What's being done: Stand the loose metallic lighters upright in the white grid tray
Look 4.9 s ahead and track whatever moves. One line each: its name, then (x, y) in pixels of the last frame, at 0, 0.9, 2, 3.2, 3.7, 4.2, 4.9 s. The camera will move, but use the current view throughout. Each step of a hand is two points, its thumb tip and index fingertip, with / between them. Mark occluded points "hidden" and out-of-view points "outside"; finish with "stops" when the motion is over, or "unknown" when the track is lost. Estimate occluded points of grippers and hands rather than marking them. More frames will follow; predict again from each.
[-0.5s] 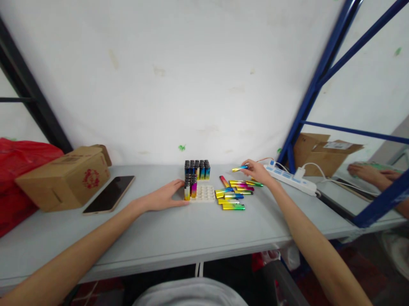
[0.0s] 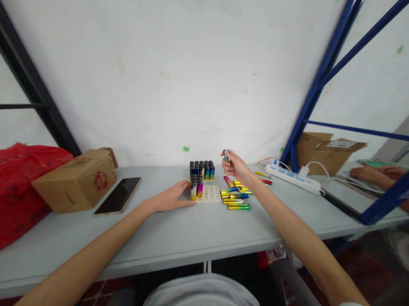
blue and gold lighter: (227, 156) (207, 186) (199, 193) (195, 195) stops
silver and gold lighter: hidden hidden hidden (233, 169) (216, 174) (218, 175) (206, 187)
right hand: (223, 152)/(222, 158) (203, 184)/(211, 191) (235, 175)/(234, 176) (230, 160)/(231, 169) (211, 172)/(221, 182) (212, 171)/(217, 180) (204, 184)/(209, 187)

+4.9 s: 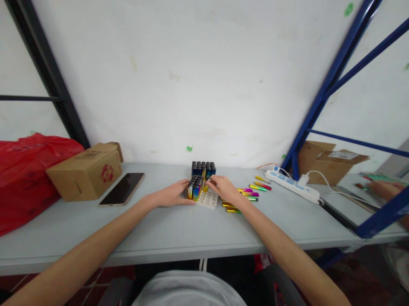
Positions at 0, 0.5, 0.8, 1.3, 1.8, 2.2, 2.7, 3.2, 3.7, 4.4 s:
green and gold lighter: (234, 210) (234, 210) (237, 209) (246, 182) (219, 174) (218, 178) (207, 186) stops
silver and gold lighter: hidden (231, 204) (231, 204) (231, 204) (231, 204) (231, 204) (231, 204) (231, 204) (233, 202) (223, 171)
right hand: (205, 183)/(209, 187) (234, 196)/(234, 197) (246, 214)/(243, 210) (243, 171)/(243, 174) (218, 166)/(222, 178) (217, 168)/(215, 181) (207, 178)/(209, 182) (209, 179)/(218, 187) (239, 206)/(236, 205) (219, 159)/(221, 168)

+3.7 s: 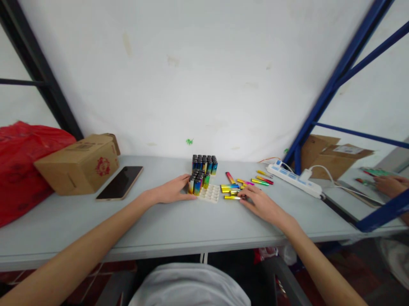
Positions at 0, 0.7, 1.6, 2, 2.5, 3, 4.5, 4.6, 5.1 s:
silver and gold lighter: (235, 197) (226, 165) (221, 176) (209, 184) (205, 185) stops
blue and gold lighter: hidden hidden hidden hidden hidden hidden (222, 166) (227, 167) (230, 170)
right hand: (241, 201)/(237, 200) (222, 153)/(223, 162) (218, 166)/(215, 174) (205, 177)/(214, 181) (199, 181)/(211, 182) (211, 173)/(221, 180) (221, 161)/(217, 166) (219, 164)/(219, 172) (222, 166)/(227, 176)

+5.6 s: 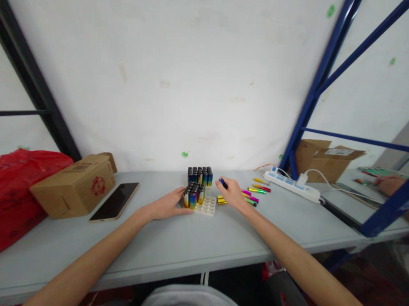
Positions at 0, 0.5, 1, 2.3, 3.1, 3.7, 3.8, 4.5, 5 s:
blue and gold lighter: (224, 184) (209, 199) (200, 199) (200, 198) (200, 198) (200, 198) (200, 198) (200, 198) hidden
silver and gold lighter: (261, 181) (261, 181) (261, 181) (260, 180) (244, 171) (227, 181) (226, 183) (214, 199) (202, 202)
right hand: (215, 181)/(222, 189) (204, 192)/(213, 199) (196, 202)/(206, 203) (261, 179)/(258, 178) (244, 167)/(244, 169) (224, 172)/(230, 187) (224, 174)/(229, 188) (204, 192)/(213, 197) (197, 200)/(209, 203)

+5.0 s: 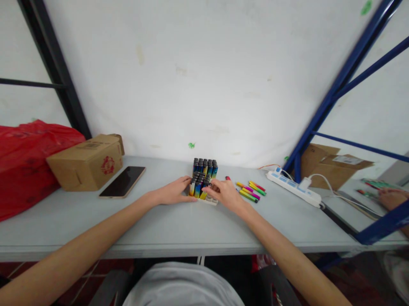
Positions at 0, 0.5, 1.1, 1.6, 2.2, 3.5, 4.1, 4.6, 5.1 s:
green and gold lighter: (258, 189) (258, 189) (256, 187) (256, 188) (258, 183) (219, 181) (213, 182) stops
right hand: (202, 189)/(212, 193) (202, 193)/(214, 196) (254, 185)/(257, 187) (255, 193)/(260, 193) (255, 176)/(255, 178) (214, 173)/(216, 181) (209, 181)/(214, 186) (212, 186)/(214, 187) (247, 186)/(248, 185)

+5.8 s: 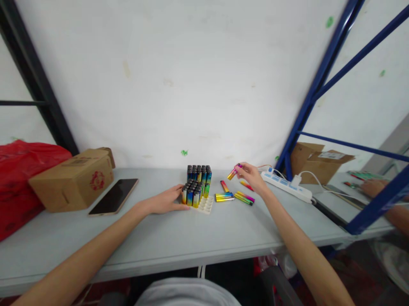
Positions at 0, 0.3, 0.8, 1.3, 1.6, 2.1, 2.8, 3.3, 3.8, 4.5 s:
pink and gold lighter: (234, 172) (220, 172) (220, 181) (222, 181) (221, 181) (215, 190) (206, 192) stops
silver and gold lighter: (225, 199) (225, 199) (225, 199) (225, 199) (225, 199) (225, 199) (225, 199) (225, 199) (225, 199) (235, 202)
right hand: (235, 168)/(235, 170) (220, 161)/(221, 167) (211, 178)/(219, 188) (213, 178)/(223, 188) (213, 178)/(219, 187) (206, 186)/(213, 194) (202, 194)/(210, 195) (233, 180)/(234, 184) (229, 201)/(225, 195) (237, 190)/(234, 192)

